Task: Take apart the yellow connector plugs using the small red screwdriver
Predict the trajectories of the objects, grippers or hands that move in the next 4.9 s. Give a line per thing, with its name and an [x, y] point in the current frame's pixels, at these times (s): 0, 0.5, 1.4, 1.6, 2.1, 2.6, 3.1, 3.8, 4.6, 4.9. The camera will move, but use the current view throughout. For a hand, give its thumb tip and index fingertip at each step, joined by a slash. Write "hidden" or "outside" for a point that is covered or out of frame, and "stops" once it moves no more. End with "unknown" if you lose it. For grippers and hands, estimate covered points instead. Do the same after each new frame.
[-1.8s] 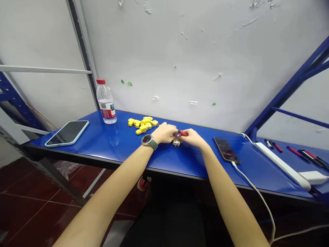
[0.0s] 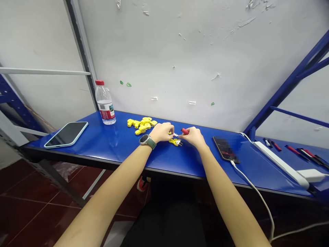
small red screwdriver: [185, 132] [182, 136] [185, 137] [191, 125] [194, 122] [189, 125] [181, 127] [185, 125] stops
opened yellow plug casing: [174, 141] [176, 142] [169, 131] hidden hidden hidden hidden hidden hidden hidden
left hand: [173, 135]/[173, 134] [176, 146]/[174, 141] [174, 134]/[174, 134] [179, 149]/[181, 140] [180, 147]/[179, 143] [179, 147]/[177, 144] [178, 147]/[177, 145] [179, 148]/[178, 145] [176, 145]/[175, 144] [176, 146]/[175, 144]
right hand: [180, 136]/[184, 137] [180, 145]/[181, 141] [179, 145]/[183, 142] [184, 128]/[185, 126] [199, 114]/[196, 117] [195, 116]/[190, 122] [187, 118]/[179, 118] [189, 117]/[185, 122] [193, 108]/[184, 120] [186, 116]/[184, 120]

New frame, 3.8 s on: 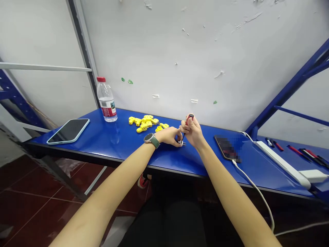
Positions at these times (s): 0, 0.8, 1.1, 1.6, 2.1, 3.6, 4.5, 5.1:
right hand: [192, 116]/[187, 121] [196, 107]/[186, 118] [188, 115]/[186, 118] [193, 112]/[184, 119] [197, 107]/[188, 123] [195, 109]/[187, 120] [198, 108]/[191, 120] [197, 106]/[187, 118]

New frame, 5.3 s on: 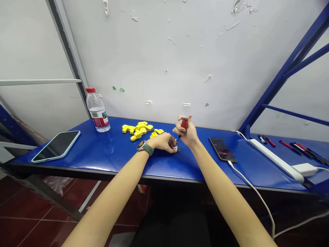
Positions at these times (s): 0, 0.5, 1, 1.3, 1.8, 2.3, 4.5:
left hand: [174, 152]/[173, 149] [174, 152]/[172, 149] [173, 151]/[171, 148] [173, 151]/[171, 148] [174, 150]/[170, 147] [174, 151]/[171, 148] [170, 145]/[173, 147]
right hand: [191, 111]/[180, 121] [182, 118]/[173, 122] [182, 116]/[175, 118] [181, 118]/[179, 121] [180, 118]/[180, 123] [178, 122]/[178, 123] [175, 128]/[182, 127]

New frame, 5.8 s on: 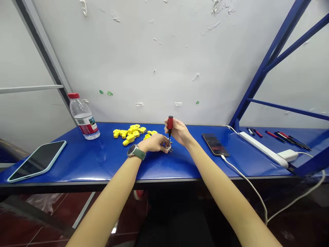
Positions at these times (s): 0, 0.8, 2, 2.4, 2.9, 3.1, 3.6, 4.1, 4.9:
small red screwdriver: [170, 126] [175, 128] hidden [186, 138] [186, 138] [186, 138] [186, 138] hidden hidden
white plug insert with metal prongs: [169, 148] [165, 133] [163, 134] [161, 134] [163, 134] [165, 134] [165, 132] [163, 132] [164, 135]
left hand: [167, 153]/[169, 149] [166, 134]/[166, 136] [166, 135]/[164, 137] [163, 136]/[161, 137] [164, 133]/[163, 138] [165, 133]/[164, 137] [166, 133]/[164, 137] [165, 133]/[164, 135] [167, 133]/[167, 135]
right hand: [172, 119]/[166, 122] [169, 127]/[170, 122] [182, 132]/[184, 132] [163, 136]/[158, 133] [165, 136]/[160, 135] [166, 134]/[161, 133] [166, 134]/[162, 133] [168, 130]/[166, 128] [170, 134]/[163, 134]

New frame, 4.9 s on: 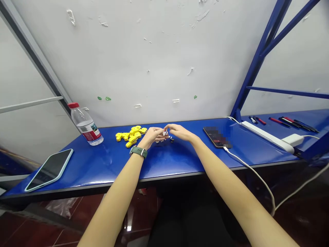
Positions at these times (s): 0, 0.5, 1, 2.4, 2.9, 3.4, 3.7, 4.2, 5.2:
left hand: [167, 131]/[168, 133] [167, 133]/[167, 135] [169, 137]/[166, 136] [171, 147]/[171, 147] [168, 135]/[167, 136] [167, 133]/[166, 135] [165, 130]/[165, 134] [164, 128]/[163, 135] [165, 128]/[161, 137]
right hand: [170, 132]/[164, 132] [171, 133]/[170, 134] [170, 137]/[166, 136] [176, 135]/[174, 135] [167, 135]/[169, 137] [167, 133]/[169, 135] stops

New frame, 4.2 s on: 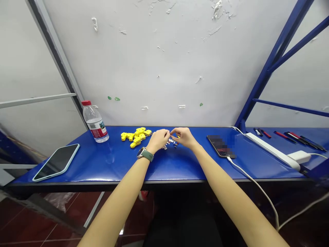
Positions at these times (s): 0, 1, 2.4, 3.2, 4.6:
left hand: [169, 132]/[167, 139] [170, 132]/[166, 140] [170, 135]/[170, 134] [171, 135]/[169, 138] [151, 129]/[151, 127]
right hand: [172, 136]/[171, 136] [172, 137]/[171, 138] [172, 133]/[173, 138] [175, 136]/[174, 137] [186, 134]/[191, 135]

